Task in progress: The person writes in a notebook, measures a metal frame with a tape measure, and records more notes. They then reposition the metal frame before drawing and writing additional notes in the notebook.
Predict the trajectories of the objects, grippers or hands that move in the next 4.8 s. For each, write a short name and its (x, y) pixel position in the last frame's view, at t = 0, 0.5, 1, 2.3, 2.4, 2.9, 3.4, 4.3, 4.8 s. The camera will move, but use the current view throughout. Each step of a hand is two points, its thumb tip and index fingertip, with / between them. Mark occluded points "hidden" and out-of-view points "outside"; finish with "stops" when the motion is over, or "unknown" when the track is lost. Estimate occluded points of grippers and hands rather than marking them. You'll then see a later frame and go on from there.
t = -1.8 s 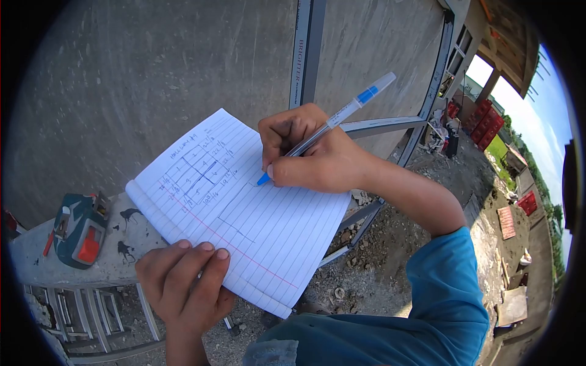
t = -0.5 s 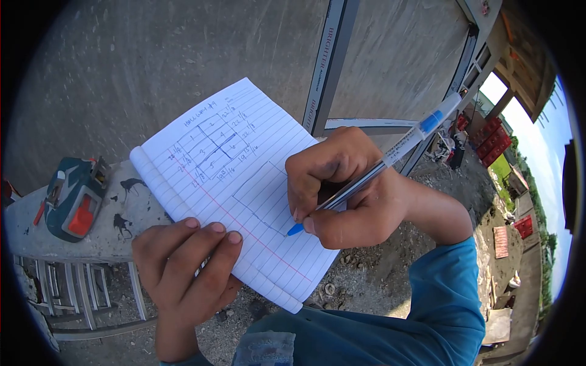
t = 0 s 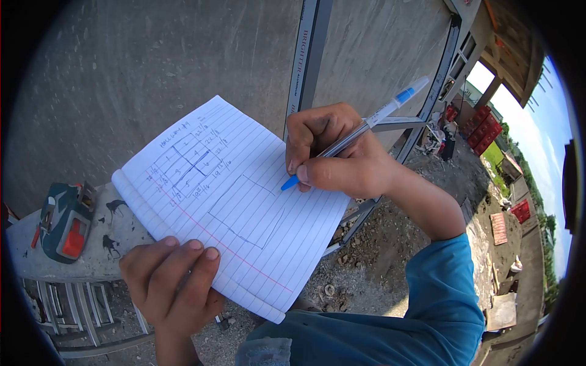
clear and blue ballpoint pen: (363, 128) (360, 127) (313, 121) (321, 136) (334, 125) (333, 153) (351, 131) (323, 122) (327, 145)
right hand: (302, 176)/(307, 168) (305, 181)/(314, 176) (248, 184)/(254, 181) (256, 205)/(269, 195) (272, 185)/(282, 178) (269, 225)/(275, 217) (287, 185)/(299, 179) (255, 182)/(269, 172) (255, 213)/(272, 204)

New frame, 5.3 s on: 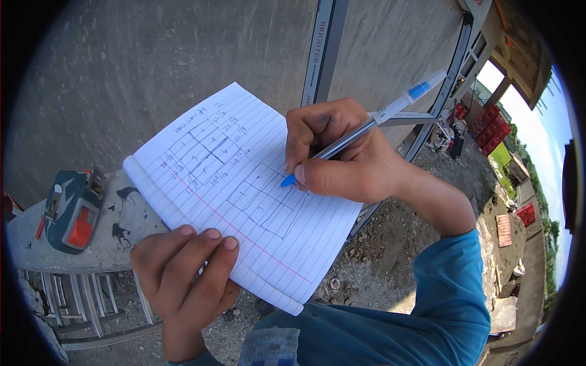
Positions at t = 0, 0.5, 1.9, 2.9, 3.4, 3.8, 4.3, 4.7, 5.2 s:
clear and blue ballpoint pen: (371, 124) (379, 126) (386, 126) (459, 217) (418, 259) (407, 250) (410, 256) (402, 250) (465, 171)
teal and orange tape measure: (73, 210) (73, 210) (73, 210) (71, 208) (352, 259) (395, 256) (399, 260) (369, 268) outside
left hand: (237, 258)/(231, 249) (244, 261)/(232, 249) (232, 260)/(230, 247) (96, 218)/(64, 175) (355, 341)/(330, 305) (388, 250)/(387, 252) (394, 246)/(394, 251) (361, 254)/(372, 255) outside/(264, 334)
right hand: (299, 177)/(315, 168) (310, 184)/(324, 176) (321, 177)/(328, 170) (456, 195)/(436, 187) (405, 271)/(397, 244) (398, 247)/(388, 246) (400, 253)/(393, 252) (393, 248)/(381, 247) (439, 155)/(424, 152)

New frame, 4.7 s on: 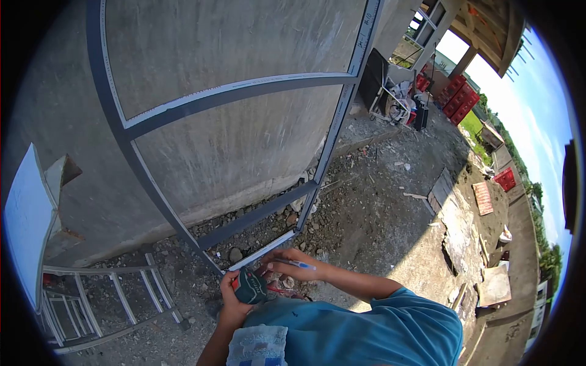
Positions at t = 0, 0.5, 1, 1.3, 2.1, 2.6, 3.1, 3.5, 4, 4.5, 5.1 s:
clear and blue ballpoint pen: (293, 264) hidden hidden hidden hidden hidden hidden (18, 157) hidden hidden hidden

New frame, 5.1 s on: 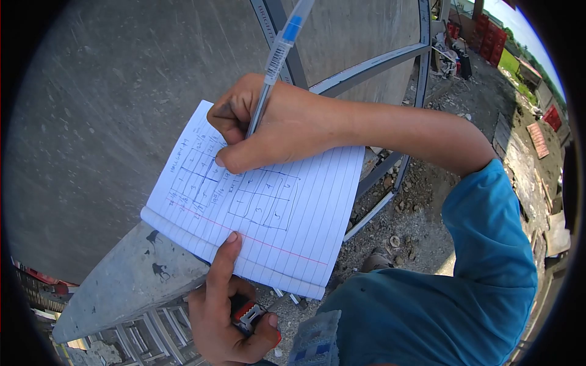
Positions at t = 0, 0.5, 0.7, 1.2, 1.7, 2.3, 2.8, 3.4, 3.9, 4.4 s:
clear and blue ballpoint pen: (267, 86) (273, 78) (272, 78) (363, 22) (383, 234) hidden hidden (456, 189) (534, 126) outside
teal and orange tape measure: (249, 316) (249, 316) (248, 316) (254, 341) (345, 264) (437, 237) (436, 234) (445, 201) (516, 107) (120, 346)
left hand: (264, 319)/(222, 234) (266, 317)/(221, 234) (267, 317)/(222, 233) (281, 346)/(227, 285) (339, 245)/(348, 250) (435, 214)/(429, 222) (434, 217)/(429, 219) unknown
right hand: (228, 157)/(262, 141) (230, 151)/(264, 137) (232, 151)/(266, 136) (317, 9)/(310, 49) (374, 225)/(371, 228) (436, 222)/(431, 226) (436, 220)/(432, 227) (445, 186)/(438, 195) (533, 113)/(462, 41) (52, 157)/(119, 184)

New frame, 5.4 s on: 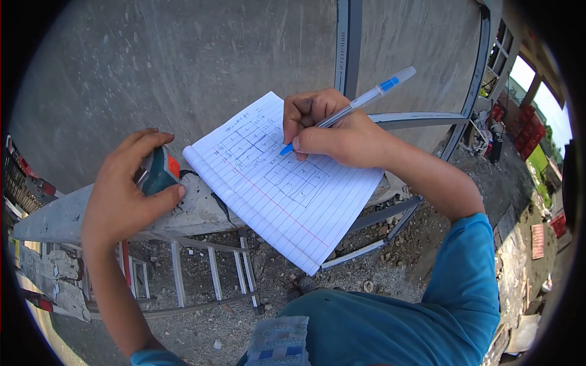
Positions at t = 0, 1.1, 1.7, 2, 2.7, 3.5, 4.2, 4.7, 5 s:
clear and blue ballpoint pen: (348, 110) (344, 112) (351, 129) (377, 139) (367, 127) (379, 129) (348, 115) (394, 120) (396, 114)
left hand: (176, 196)/(165, 139) (271, 229)/(257, 202) (275, 230)/(258, 202) (270, 228)/(257, 202) (274, 229)/(257, 199) (271, 228)/(257, 200) (271, 226)/(257, 199) (260, 221)/(255, 194) (255, 225)/(253, 194)
right hand: (298, 144)/(295, 145) (295, 148)/(300, 145) (298, 166)/(302, 161) (325, 172)/(329, 169) (311, 161)/(319, 155) (323, 170)/(330, 166) (298, 161)/(302, 157) (344, 148)/(343, 154) (344, 135)/(333, 129)

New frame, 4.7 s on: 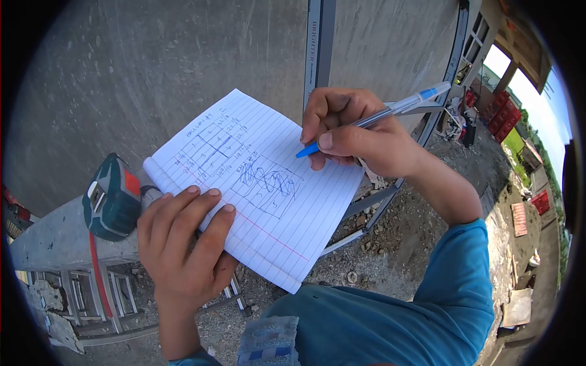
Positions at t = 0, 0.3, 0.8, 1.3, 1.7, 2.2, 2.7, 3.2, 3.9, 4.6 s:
clear and blue ballpoint pen: (380, 115) (380, 108) (359, 116) (338, 117) (359, 134) (321, 127) (391, 155) (367, 128) (356, 139) (352, 127)
lined notebook: (254, 186) (253, 183) (260, 189) (257, 191) (254, 190) (259, 193) (241, 178) (234, 167) (233, 169) hidden
left hand: (234, 238)/(224, 209) (229, 242)/(222, 209) (259, 260)/(241, 220) (258, 257)/(241, 221) (257, 255)/(232, 223) (243, 252)/(229, 227) (244, 236)/(224, 206) (293, 264)/(254, 233) (292, 260)/(252, 232) unknown
right hand: (322, 151)/(321, 157) (321, 134)/(308, 128) (296, 144)/(288, 138) (286, 166)/(285, 161) (304, 186)/(307, 181) (271, 184)/(272, 180) (318, 188)/(303, 173) (298, 178)/(287, 164) (296, 191)/(298, 181) (293, 185)/(296, 178)

